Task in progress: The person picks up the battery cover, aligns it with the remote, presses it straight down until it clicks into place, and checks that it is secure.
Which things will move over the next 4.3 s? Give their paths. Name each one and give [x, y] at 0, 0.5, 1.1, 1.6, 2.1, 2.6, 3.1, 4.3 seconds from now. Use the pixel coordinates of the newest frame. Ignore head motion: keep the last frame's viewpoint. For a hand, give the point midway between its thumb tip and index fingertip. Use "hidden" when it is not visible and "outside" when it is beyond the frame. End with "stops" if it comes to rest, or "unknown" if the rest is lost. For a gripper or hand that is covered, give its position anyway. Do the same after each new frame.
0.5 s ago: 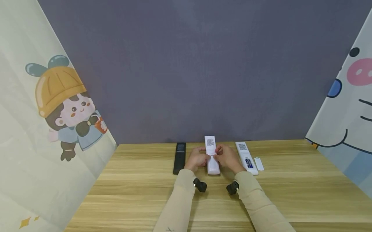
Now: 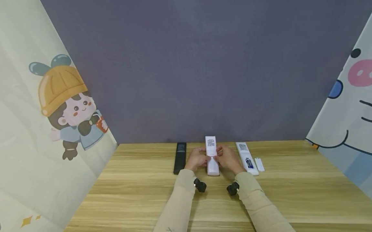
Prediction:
white remote control: [212, 156] [211, 156] [209, 163] stops
white battery cover: [260, 165] [260, 165] [260, 165] [260, 165] [260, 165] [260, 165] hidden [260, 173]
left hand: [211, 156] [210, 158] [208, 165] [209, 166] [208, 165] [208, 158] [216, 149] [246, 166]
right hand: [218, 156] [216, 158] [214, 164] [214, 165] [214, 164] [218, 160] [235, 146] [264, 170]

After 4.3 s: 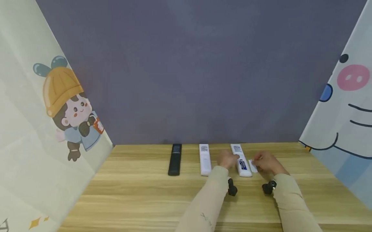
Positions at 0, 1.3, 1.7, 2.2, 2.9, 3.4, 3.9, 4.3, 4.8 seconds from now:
white battery cover: [253, 166] [253, 166] [253, 166] [254, 166] [253, 165] [254, 160] [248, 158] [245, 161] [243, 164]
right hand: [257, 164] [257, 165] [257, 164] [257, 164] [258, 163] [259, 157] [253, 155] [250, 158] [248, 159]

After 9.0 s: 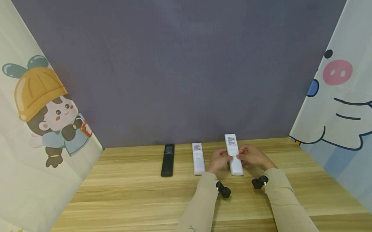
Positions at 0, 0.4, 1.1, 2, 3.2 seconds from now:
left hand: [233, 155] [233, 155] [233, 160] [234, 161] [236, 164]

